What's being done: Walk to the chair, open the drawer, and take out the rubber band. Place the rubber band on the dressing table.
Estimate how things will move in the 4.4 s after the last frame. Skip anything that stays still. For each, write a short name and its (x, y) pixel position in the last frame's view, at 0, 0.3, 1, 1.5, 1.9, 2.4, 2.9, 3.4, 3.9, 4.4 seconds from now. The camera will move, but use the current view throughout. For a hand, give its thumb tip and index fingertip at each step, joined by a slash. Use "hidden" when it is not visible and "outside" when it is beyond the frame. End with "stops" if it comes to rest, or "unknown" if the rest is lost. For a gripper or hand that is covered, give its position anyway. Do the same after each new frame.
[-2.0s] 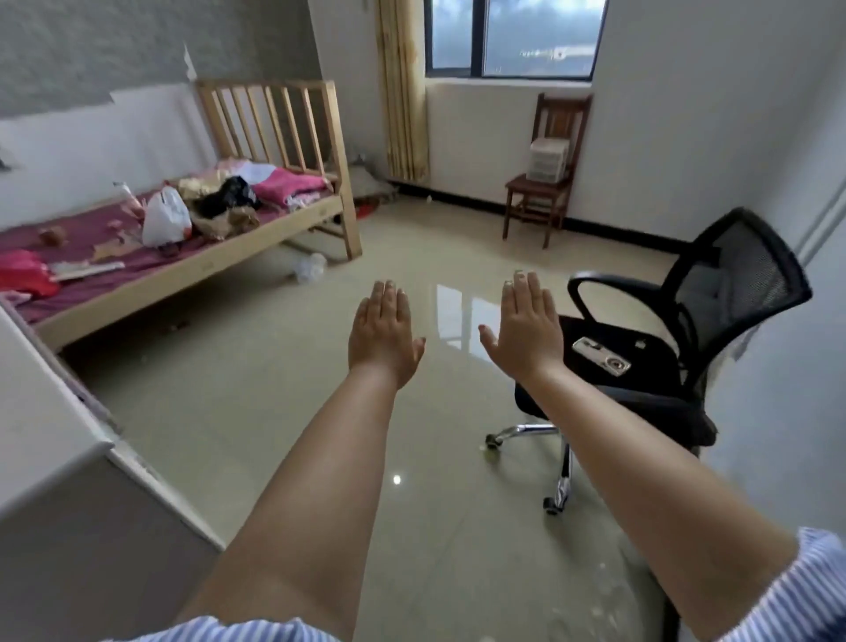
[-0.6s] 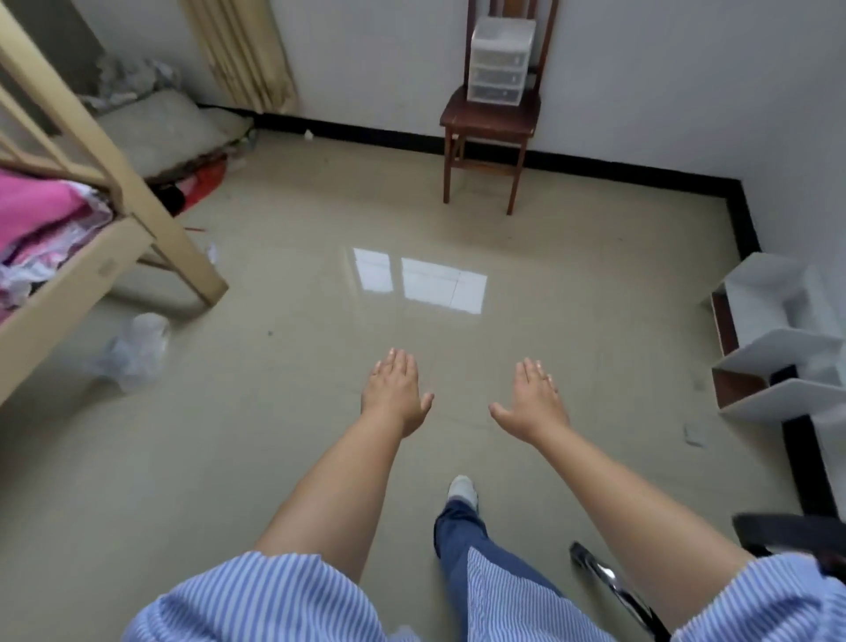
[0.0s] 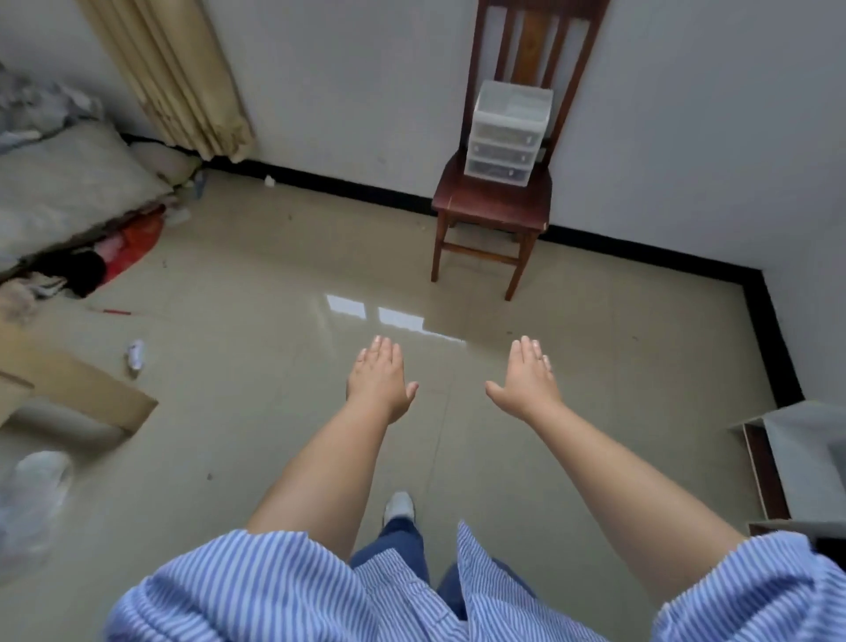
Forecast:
clear plastic organizer drawer: (497, 172) (497, 172) (497, 172) (504, 168) (502, 176) (498, 171) (498, 176) (502, 151) (505, 132) hidden
yellow rubber hair band: hidden hidden hidden hidden hidden (485, 152) (487, 157) (479, 130) (506, 141) (629, 206)
gray scrunchie: hidden hidden hidden hidden hidden (515, 144) (512, 144) (497, 157) (518, 155) (625, 225)
left hand: (413, 374)/(389, 334) (437, 243)/(423, 217) (467, 107)/(458, 98) (476, 132)/(477, 125) (470, 143)/(474, 128) (478, 164)/(484, 162) (484, 168)/(482, 170) (471, 143)/(472, 146) (502, 147)/(504, 150) (644, 221)/(641, 237)
right hand: (488, 381)/(519, 338) (491, 261)/(523, 239) (503, 136)/(519, 147) (491, 154)/(494, 151) (492, 173)/(499, 168) (508, 164)/(511, 165) (514, 165)/(515, 162) (499, 164)/(504, 163) (522, 170)/(520, 177) (628, 251)/(627, 264)

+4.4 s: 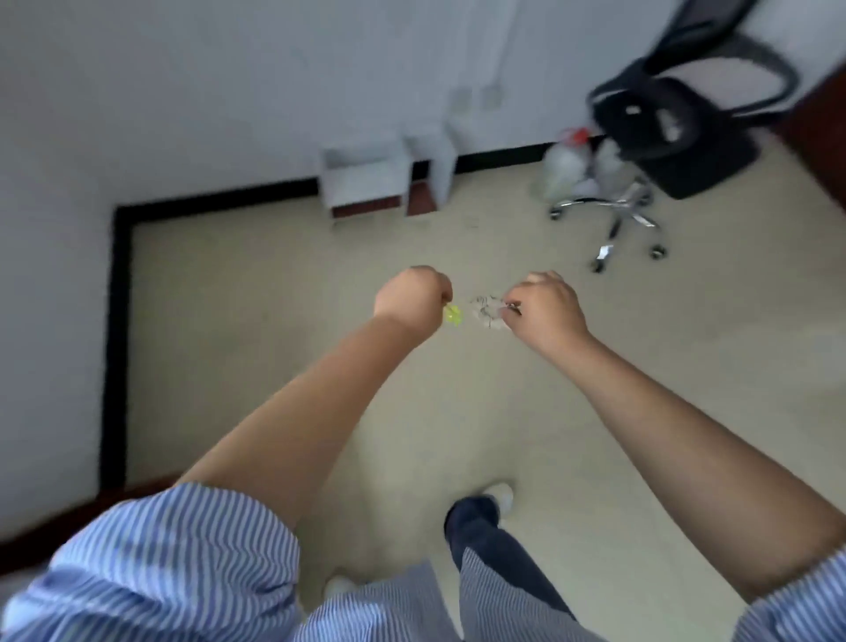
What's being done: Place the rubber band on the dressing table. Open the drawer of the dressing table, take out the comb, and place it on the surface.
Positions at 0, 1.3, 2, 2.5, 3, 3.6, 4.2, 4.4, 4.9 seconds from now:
yellow rubber hair band: (451, 314) outside outside outside outside outside stops
gray scrunchie: (490, 311) outside outside outside outside stops
left hand: (429, 296)/(443, 296) outside outside outside outside outside outside outside outside
right hand: (500, 303)/(501, 302) outside outside outside outside outside outside outside outside

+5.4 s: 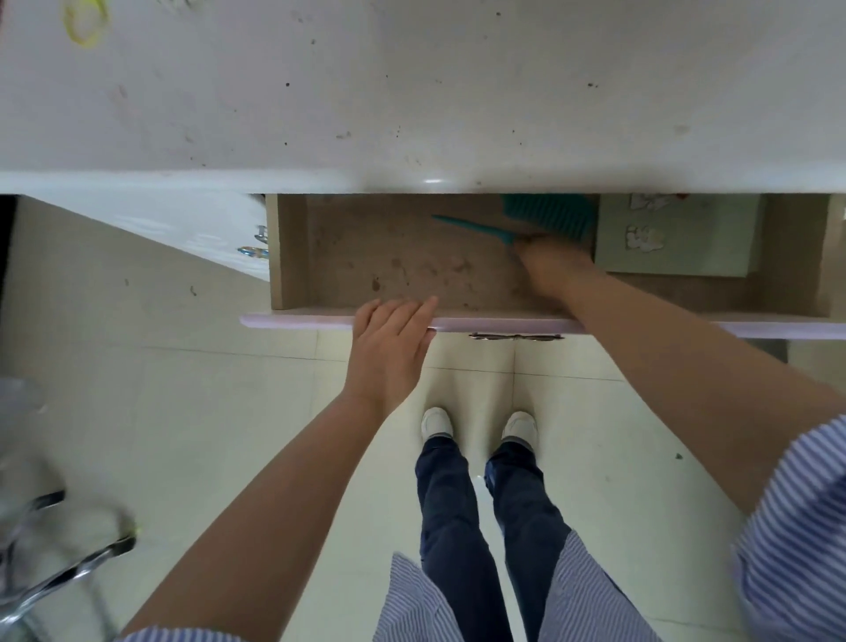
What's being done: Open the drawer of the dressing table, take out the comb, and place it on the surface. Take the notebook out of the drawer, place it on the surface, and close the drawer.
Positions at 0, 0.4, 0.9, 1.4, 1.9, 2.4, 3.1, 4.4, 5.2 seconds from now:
teal rat-tail comb: (505, 236) (511, 262) (604, 278) (690, 273) (694, 278) (563, 82) (337, 10) (343, 5) (343, 5)
teal wide-tooth comb: (550, 212) (550, 212) (550, 212) (556, 215) (560, 273) (414, 83) outside (253, 18) (253, 18)
green notebook with cartoon rabbits: (677, 234) (677, 234) (677, 234) (677, 234) (677, 234) (677, 234) (677, 234) (668, 250) (631, 258)
left hand: (424, 329)/(421, 317) (416, 327)/(415, 308) (457, 317)/(450, 278) (565, 256)/(560, 204) (537, 271)/(536, 261) (411, 38)/(402, 11) (259, 40)/(259, 10) (610, 265)/(601, 264) (550, 289)/(549, 262)
right hand: (526, 261)/(524, 248) (544, 272)/(545, 264) (619, 299)/(627, 276) (680, 320)/(711, 303) (676, 306)/(703, 297) (562, 117)/(577, 92) (381, 7)/outside (707, 262)/(734, 257) (707, 278)/(707, 256)

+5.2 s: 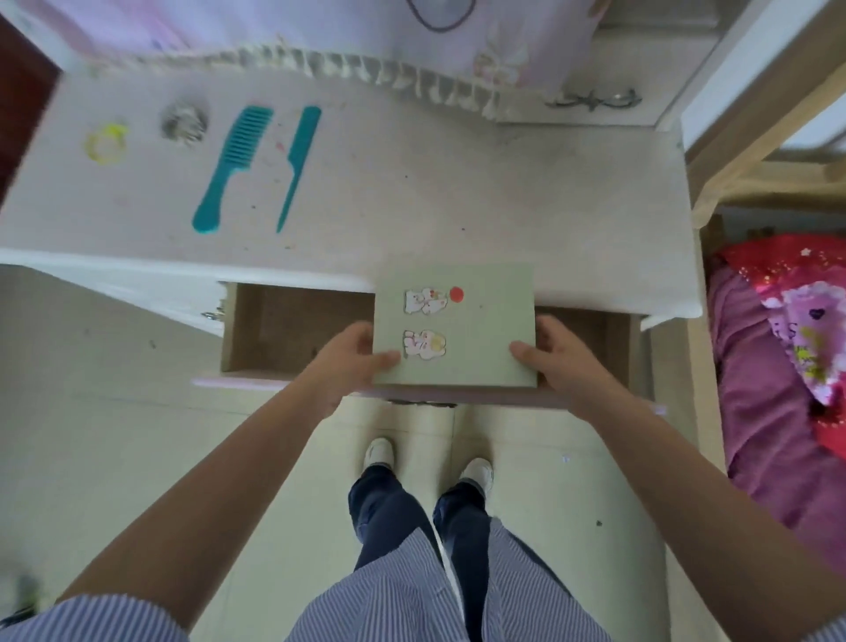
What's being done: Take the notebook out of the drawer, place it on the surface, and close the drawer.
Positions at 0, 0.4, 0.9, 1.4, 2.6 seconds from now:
purple-fronted dressing table drawer: (430, 389) (430, 389) (430, 389) (394, 335) (399, 278)
green notebook with cartoon rabbits: (455, 324) (378, 209) (345, 140) stops
left hand: (389, 355)/(391, 331) (305, 235)/(301, 229) (378, 326)/(349, 268) (383, 367)/(341, 290) (363, 257)/(345, 238)
right hand: (504, 339)/(503, 322) (403, 148)/(438, 112) (445, 383)/(432, 296) (465, 383)/(461, 306) (463, 302)/(476, 244)

